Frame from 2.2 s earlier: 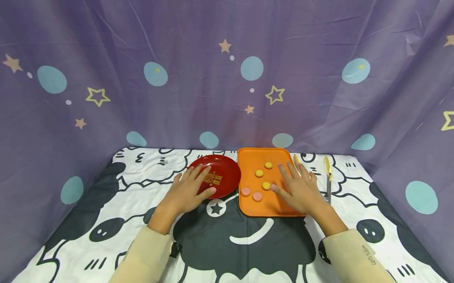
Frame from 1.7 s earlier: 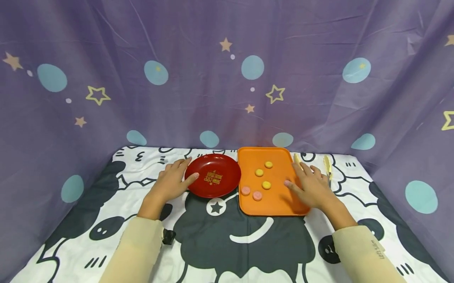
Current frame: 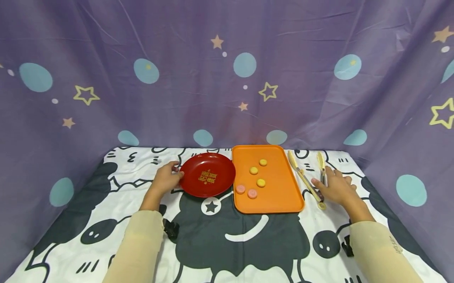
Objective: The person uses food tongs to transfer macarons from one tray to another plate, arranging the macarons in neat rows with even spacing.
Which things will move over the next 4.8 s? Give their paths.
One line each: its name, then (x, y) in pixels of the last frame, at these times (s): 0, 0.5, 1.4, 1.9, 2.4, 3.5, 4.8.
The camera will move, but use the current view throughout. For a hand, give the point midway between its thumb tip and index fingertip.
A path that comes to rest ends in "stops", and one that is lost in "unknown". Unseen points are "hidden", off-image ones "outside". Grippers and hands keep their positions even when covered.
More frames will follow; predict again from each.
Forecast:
yellow-tipped metal food tongs: (313, 179) (313, 179) (313, 179) (313, 178) (313, 178) (319, 162) (298, 171)
right hand: (314, 173) (315, 176) (309, 180) (307, 178) (310, 177) (311, 168) (292, 173)

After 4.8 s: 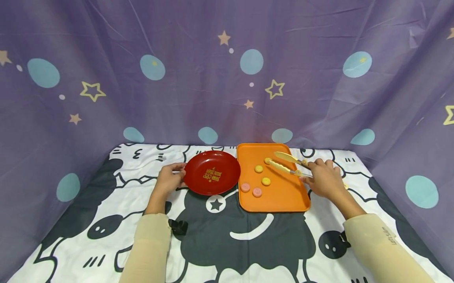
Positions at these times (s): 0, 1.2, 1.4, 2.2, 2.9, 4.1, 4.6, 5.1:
yellow-tipped metal food tongs: (304, 171) (302, 170) (301, 170) (301, 165) (290, 155) (267, 160) (262, 163) (257, 163)
yellow macaron: (267, 160) (268, 160) (268, 160) (267, 156) (253, 147) (231, 158) (227, 164) (223, 169)
right hand: (298, 172) (294, 172) (294, 172) (293, 167) (281, 157) (259, 163) (254, 167) (250, 168)

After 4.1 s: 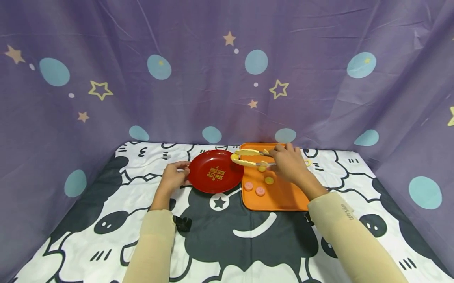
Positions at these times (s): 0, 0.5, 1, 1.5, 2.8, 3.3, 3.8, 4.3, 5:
yellow-tipped metal food tongs: (270, 160) (265, 162) (261, 162) (265, 162) (295, 168) stops
yellow macaron: (235, 157) (231, 163) (227, 168) stops
right hand: (262, 163) (257, 166) (254, 167) (257, 165) (286, 170) (289, 172) stops

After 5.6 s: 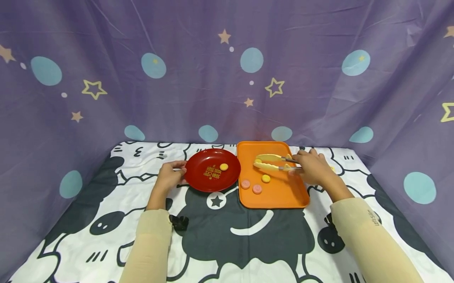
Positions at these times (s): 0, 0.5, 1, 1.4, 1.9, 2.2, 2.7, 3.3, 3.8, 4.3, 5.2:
yellow-tipped metal food tongs: (293, 165) (285, 159) (270, 155) (257, 155) (243, 157) (239, 159) (235, 161) (233, 161) (237, 161) (246, 159) (274, 165)
yellow macaron: (258, 162) (248, 155) (235, 153) (221, 156) (209, 159) (205, 160) (203, 162) stops
right hand: (285, 166) (275, 160) (260, 157) (247, 158) (235, 161) (230, 162) (226, 164) (225, 165) (229, 163) (238, 163) (267, 167)

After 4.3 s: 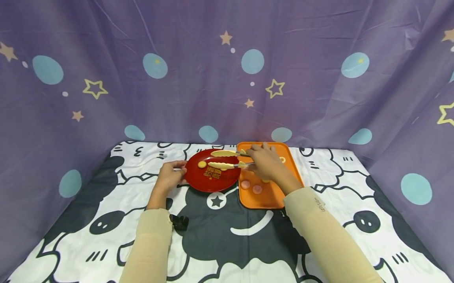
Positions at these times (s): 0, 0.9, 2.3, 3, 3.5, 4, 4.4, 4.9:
yellow-tipped metal food tongs: (247, 160) (275, 165) (296, 187) (296, 190) (297, 189) (297, 189) (297, 185) (292, 177)
pink macaron: (257, 189) (257, 189) (257, 189) (257, 189) (254, 191) (255, 190) (255, 187) (249, 178)
right hand: (239, 163) (267, 167) (289, 189) (288, 192) (289, 192) (289, 191) (290, 187) (284, 180)

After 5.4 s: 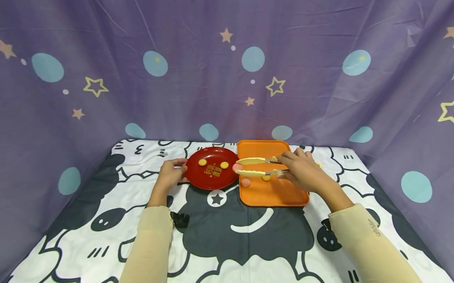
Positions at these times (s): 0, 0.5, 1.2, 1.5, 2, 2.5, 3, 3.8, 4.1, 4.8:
yellow-tipped metal food tongs: (278, 167) (265, 161) (251, 161) (248, 160) (247, 160) (245, 160) (245, 160) (247, 158) (251, 157) (262, 157)
pink macaron: (237, 167) (226, 164) (215, 163) stops
right hand: (271, 169) (258, 164) (244, 163) (241, 162) (239, 163) (237, 164) (237, 165) (238, 162) (241, 161) (252, 159)

